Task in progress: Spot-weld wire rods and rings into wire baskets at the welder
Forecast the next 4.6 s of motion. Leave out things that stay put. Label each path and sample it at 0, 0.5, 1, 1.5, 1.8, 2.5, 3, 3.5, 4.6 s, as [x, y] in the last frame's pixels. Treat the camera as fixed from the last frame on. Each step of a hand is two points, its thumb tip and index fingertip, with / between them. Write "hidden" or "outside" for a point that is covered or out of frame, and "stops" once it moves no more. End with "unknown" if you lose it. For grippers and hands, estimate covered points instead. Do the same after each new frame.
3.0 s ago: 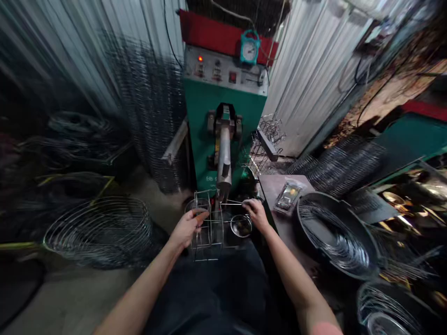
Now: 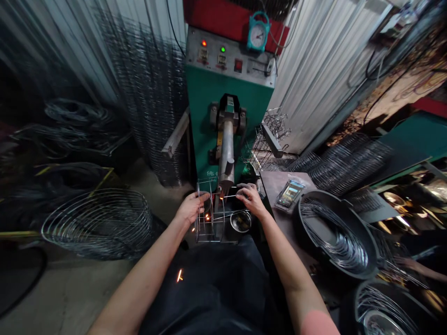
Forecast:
wire basket with loop handle: [214, 211] [210, 238] [221, 269] [211, 274] [204, 276] [202, 260] [202, 261] [208, 240] [212, 224]
left hand: [212, 194]/[206, 195] [204, 224]/[198, 223] [190, 320]/[194, 281] outside/[198, 301] [187, 291]/[184, 268] [184, 272]/[183, 256] [189, 267]/[184, 253] [204, 235]/[196, 229] [211, 212]/[203, 212]
right hand: [236, 195]/[236, 197] [216, 265]/[215, 258] [233, 235]/[224, 245] [237, 215]/[225, 227] [272, 229]/[267, 222] [275, 243]/[271, 238] [259, 257]/[254, 253] [236, 220]/[235, 220] [232, 205]/[231, 206]

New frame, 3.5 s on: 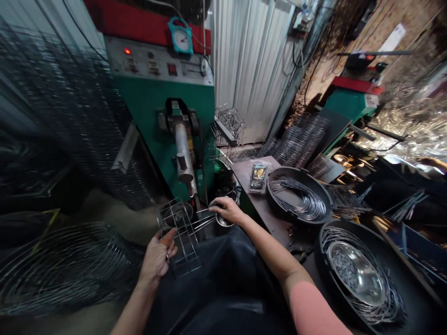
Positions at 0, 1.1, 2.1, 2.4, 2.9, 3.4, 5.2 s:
wire basket with loop handle: [185, 234] [187, 221] [190, 218] [190, 217] [190, 218] [189, 212] [189, 261]
left hand: [179, 231]/[171, 230] [181, 210]/[175, 213] [182, 202]/[176, 207] [182, 202]/[177, 207] [183, 202]/[178, 207] [180, 200]/[175, 205] [145, 245]/[129, 220]
right hand: [208, 209]/[208, 210] [203, 199]/[203, 200] [201, 194]/[201, 192] [208, 200]/[212, 200] [215, 195]/[219, 199] [209, 193]/[213, 196] [195, 215]/[200, 213]

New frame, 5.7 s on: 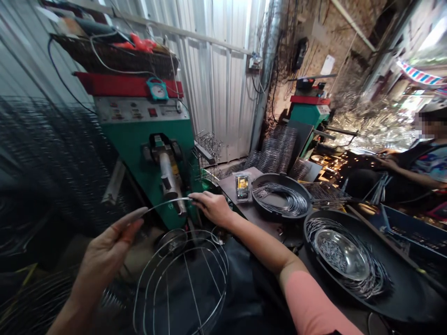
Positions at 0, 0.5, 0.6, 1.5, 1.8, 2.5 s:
wire basket with loop handle: [182, 274] [190, 292] [192, 297] [194, 297] [193, 283] [191, 281]
right hand: [191, 204]/[186, 198] [196, 221]/[194, 222] [198, 221]/[195, 221] [193, 221]/[189, 220] [191, 212]/[187, 212] [187, 212]/[187, 212]

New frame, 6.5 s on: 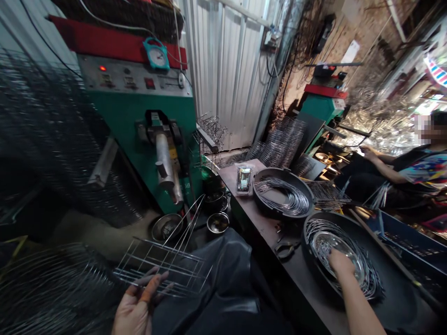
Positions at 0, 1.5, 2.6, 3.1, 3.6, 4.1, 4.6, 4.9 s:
wire basket with loop handle: [166, 262] [159, 253] [158, 244] [156, 242] [155, 266] [170, 261] [171, 268] [169, 270]
left hand: [160, 279]/[155, 278] [149, 261]/[150, 263] [153, 249]/[151, 252] [147, 246]/[145, 249] [159, 316]/[182, 300] [168, 297]/[156, 278] [156, 277]/[144, 275] [151, 278]/[145, 277]

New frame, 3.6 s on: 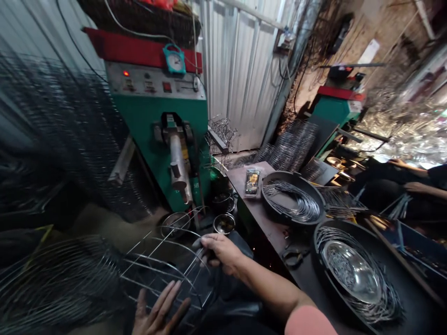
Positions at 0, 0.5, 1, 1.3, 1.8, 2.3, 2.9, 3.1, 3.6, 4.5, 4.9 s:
wire basket with loop handle: [166, 265] [179, 261] [180, 268] [178, 269] [178, 270] [173, 275] [179, 264] [177, 264] [177, 269] stops
left hand: [167, 315]/[190, 302] [177, 298]/[166, 277] [167, 276]/[155, 273] [162, 276]/[155, 274] [161, 281]/[152, 278] [155, 286]/[149, 284] [159, 276]/[153, 274] [156, 276]/[152, 273] [155, 280]/[153, 282] [139, 289]/[121, 285] [200, 240]/[193, 230]
right hand: [198, 239]/[191, 247] [329, 252]/[327, 251] [340, 268]/[336, 270] [353, 273]/[347, 272] [274, 221]/[272, 227] [207, 217]/[210, 224] [210, 216]/[211, 223] [208, 216]/[209, 223] [205, 220]/[206, 228] [205, 224]/[208, 232] [202, 222]/[204, 231]

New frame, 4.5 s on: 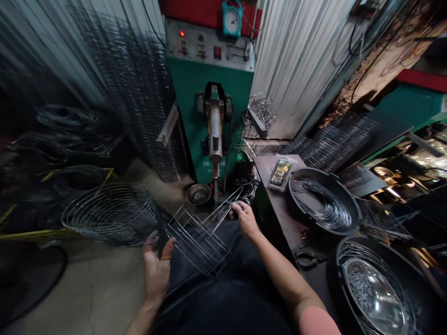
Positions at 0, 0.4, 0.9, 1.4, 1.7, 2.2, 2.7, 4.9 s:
wire basket with loop handle: [203, 236] [202, 236] [202, 221] [198, 211] [201, 209] [197, 209] [194, 210] [74, 215]
left hand: [172, 239]/[159, 230] [226, 215]/[221, 204] [222, 200]/[217, 196] [218, 188]/[212, 187] [217, 186]/[212, 186] [213, 184]/[208, 184] [201, 218]/[189, 202] [126, 219]/[128, 218]
right hand: [232, 203]/[233, 211] [230, 199]/[230, 208] [227, 188]/[227, 195] [222, 178]/[222, 184] [223, 177]/[222, 183] [225, 218]/[221, 217] [224, 218]/[220, 218] [245, 229]/[245, 227]

